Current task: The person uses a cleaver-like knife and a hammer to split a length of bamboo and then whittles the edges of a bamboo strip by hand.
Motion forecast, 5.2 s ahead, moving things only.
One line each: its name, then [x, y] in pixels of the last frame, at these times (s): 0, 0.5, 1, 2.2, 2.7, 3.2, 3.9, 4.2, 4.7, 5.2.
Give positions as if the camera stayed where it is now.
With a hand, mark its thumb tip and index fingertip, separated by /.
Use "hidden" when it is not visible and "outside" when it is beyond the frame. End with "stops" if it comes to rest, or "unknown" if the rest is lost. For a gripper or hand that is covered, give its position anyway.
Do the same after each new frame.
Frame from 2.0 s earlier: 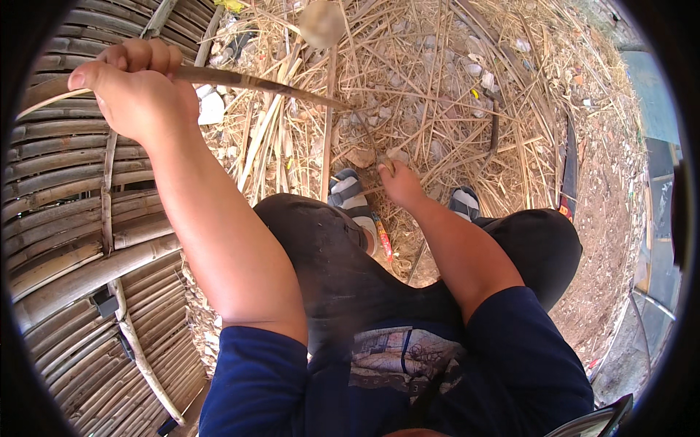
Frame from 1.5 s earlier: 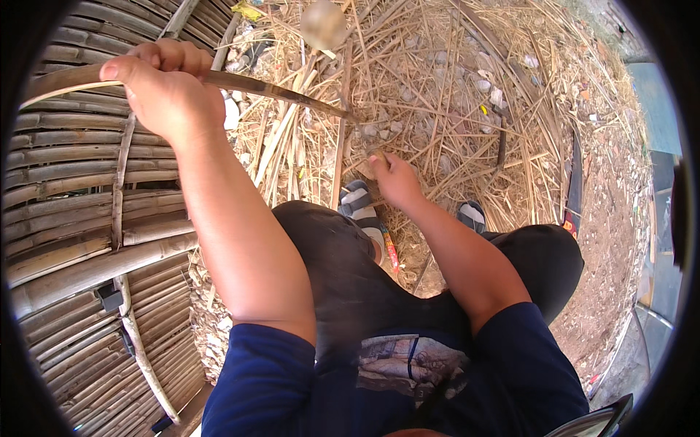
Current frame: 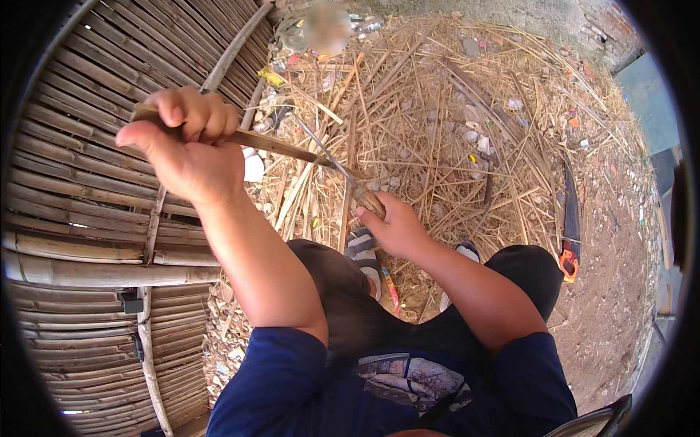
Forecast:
long knife with wooden handle: [336, 163] [288, 184] [289, 174] [373, 200] [378, 200] [384, 199] [404, 127] [469, 137] [504, 135] [494, 117]
dark brown bamboo strip: [262, 142] [229, 166] [238, 167] [255, 164] [249, 169] [245, 195] [200, 227] [192, 209] hidden hidden
left hand: [108, 151]/[178, 118] [94, 182]/[139, 159] [93, 178]/[131, 155] [97, 173]/[132, 152] [106, 160]/[120, 169] [71, 234]/[84, 250] [62, 242]/[77, 252] [52, 119]/[70, 123] [266, 205]/[252, 202] [278, 260]/[264, 255]
right hand: [357, 210]/[367, 208] [324, 224]/[329, 215] [330, 208]/[334, 206] [377, 223]/[388, 228] [383, 220]/[395, 226] [390, 214]/[401, 220] [428, 145]/[440, 167] [489, 156]/[490, 175] [527, 159]/[520, 177] [513, 135]/[507, 153]

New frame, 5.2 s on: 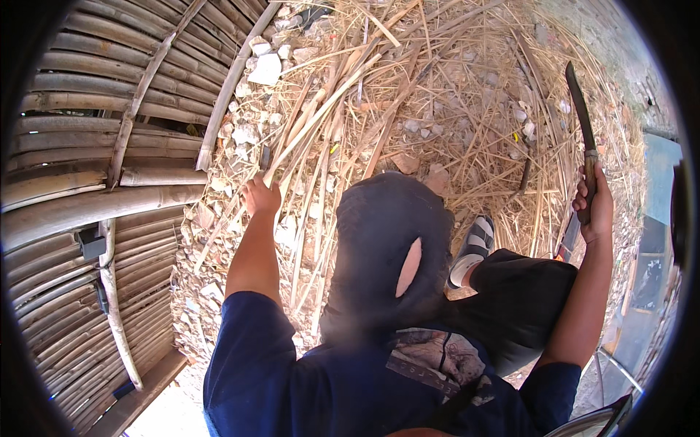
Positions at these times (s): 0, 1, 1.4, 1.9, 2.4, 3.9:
long knife with wooden handle: [586, 133] [583, 125] [585, 126] [572, 86] [509, 74] [541, 81]
narrow pale bamboo strip: hidden [336, 123] [255, 96] [348, 77] [417, 95] [567, 110]
left hand: [275, 184]/[258, 174] [314, 188]/[312, 193] [273, 154]/[275, 162] [299, 170]/[298, 174] [310, 174]/[285, 192] unknown
right hand: [597, 162]/[581, 169] [593, 154]/[576, 162] [597, 155]/[579, 163] [569, 148]/[563, 143] [529, 156]/[539, 137] [532, 128]/[527, 128]

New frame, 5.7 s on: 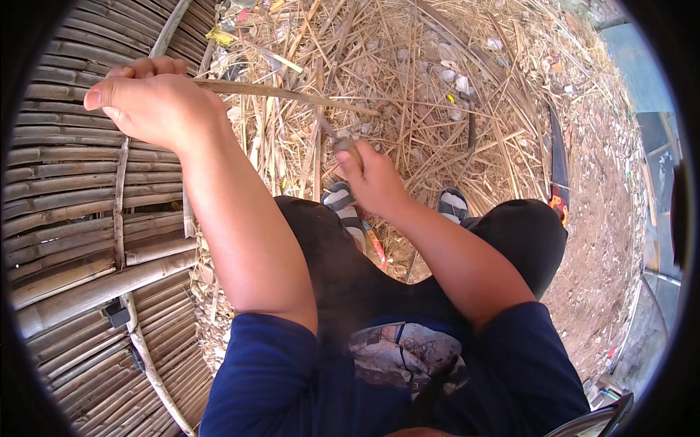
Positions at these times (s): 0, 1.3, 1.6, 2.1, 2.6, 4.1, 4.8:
long knife with wooden handle: [326, 126] [317, 111] [368, 121] [375, 131] [336, 116] [317, 99] [316, 97]
left hand: [78, 113]/[142, 73] [89, 124]/[130, 92] [90, 121]/[138, 82] [90, 121]/[134, 87] [89, 123]/[132, 90] [87, 103]/[131, 75] [99, 84]/[135, 78]
right hand: [350, 157]/[357, 159] [342, 159]/[353, 161] [374, 159]/[384, 160] [376, 165]/[385, 167] [363, 161]/[366, 162] [334, 147]/[345, 144] [323, 151]/[335, 153]

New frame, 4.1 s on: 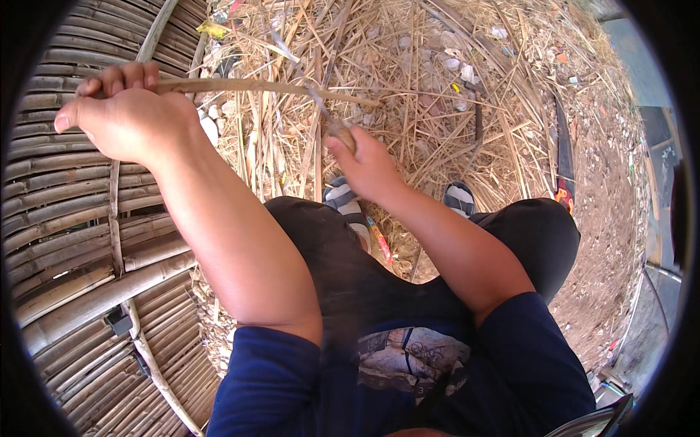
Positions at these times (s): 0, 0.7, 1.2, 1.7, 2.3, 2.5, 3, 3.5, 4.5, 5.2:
long knife with wooden handle: [312, 93] [312, 92] [324, 107] [329, 116] [364, 115] [327, 117] [318, 105] [364, 124] [390, 141] [494, 96]
narrow pale bamboo strip: [243, 84] [246, 80] [245, 86] [254, 83] [257, 88] [245, 90] [246, 91] [246, 94] [234, 97] [166, 226]
left hand: [60, 124]/[103, 86] [70, 103]/[106, 90] [73, 108]/[104, 98] [75, 103]/[102, 95] [77, 107]/[99, 112] [73, 111]/[95, 117] [66, 118]/[93, 130] [64, 124]/[91, 139] [62, 128]/[85, 142] [149, 278]/[150, 264]
right hand: [332, 144]/[344, 140] [321, 150]/[334, 150] [324, 145]/[335, 147] [324, 165]/[336, 149] [361, 164]/[366, 153] [335, 164]/[339, 146] [341, 165]/[348, 148] [372, 171]/[378, 159] [385, 171]/[389, 172] [504, 140]/[513, 138]

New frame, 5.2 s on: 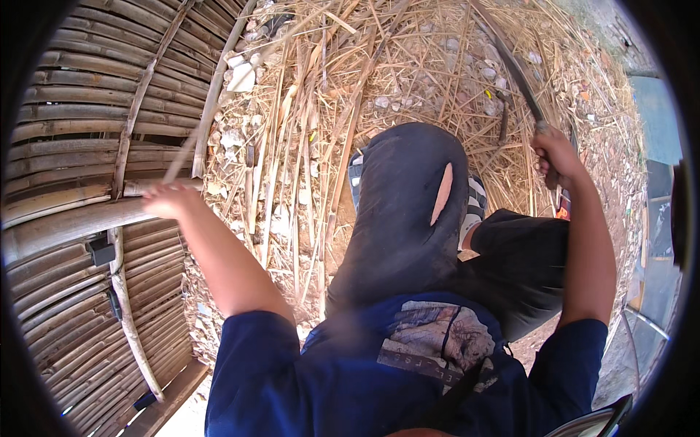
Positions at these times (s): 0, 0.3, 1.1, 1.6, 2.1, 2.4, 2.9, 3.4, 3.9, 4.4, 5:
long knife with wooden handle: [529, 101] [559, 113] [578, 139] [572, 127] [557, 90] [505, 9] outside [516, 28] [477, 46] [407, 30] [328, 71]
flat pale bamboo strip: hidden hidden [265, 181] [235, 197] [168, 150] [225, 50] [429, 50] [384, 59] [335, 35] outside [300, 38]
left hand: [150, 204]/[155, 189] [298, 227]/[277, 220] [262, 237]/[259, 237] [227, 231]/[215, 225] [179, 213]/[192, 215] [217, 134]/[235, 145] [335, 95]/[334, 116] [124, 144]/[141, 130] [37, 108]/[73, 48] unknown
right hand: [532, 138]/[538, 138] [562, 152]/[565, 152] [580, 175]/[583, 178] [577, 166]/[580, 170] [564, 144]/[566, 140] [506, 84]/[508, 67] [448, 35]/[446, 24] [486, 42]/[489, 41] [471, 71]/[473, 74] [414, 79]/[422, 80] [347, 123]/[352, 106]

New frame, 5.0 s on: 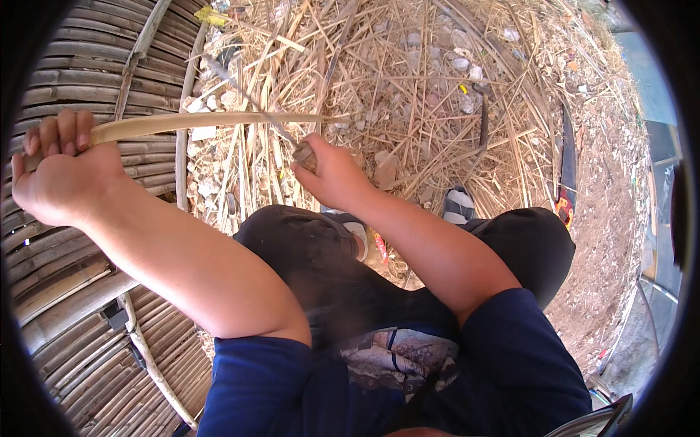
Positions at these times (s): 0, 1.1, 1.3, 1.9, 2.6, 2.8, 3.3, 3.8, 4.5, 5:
long knife with wooden handle: [269, 118] [277, 134] [342, 130] [334, 136] [280, 130] [279, 121] [306, 127] [293, 133] [324, 126] [336, 132]
flat pale bamboo strip: [208, 119] [205, 132] [205, 133] [207, 135] [202, 131] [199, 128] [195, 125] [197, 126] [196, 122] [196, 112]
left hand: [30, 150]/[42, 145] [42, 181]/[59, 190] [41, 179]/[59, 190] [38, 190]/[56, 202] [37, 179]/[54, 192] [36, 170]/[55, 184] [39, 163]/[56, 175] [43, 155]/[54, 158] [46, 159]/[56, 152] [38, 157]/[54, 133]
right hand: [299, 172]/[304, 149] [313, 177]/[318, 157] [357, 174]/[363, 162] [343, 177]/[349, 163] [292, 164]/[300, 150] [300, 171]/[306, 156] [317, 173]/[324, 155] [310, 173]/[319, 158] [332, 172]/[342, 158] [339, 168]/[348, 158]

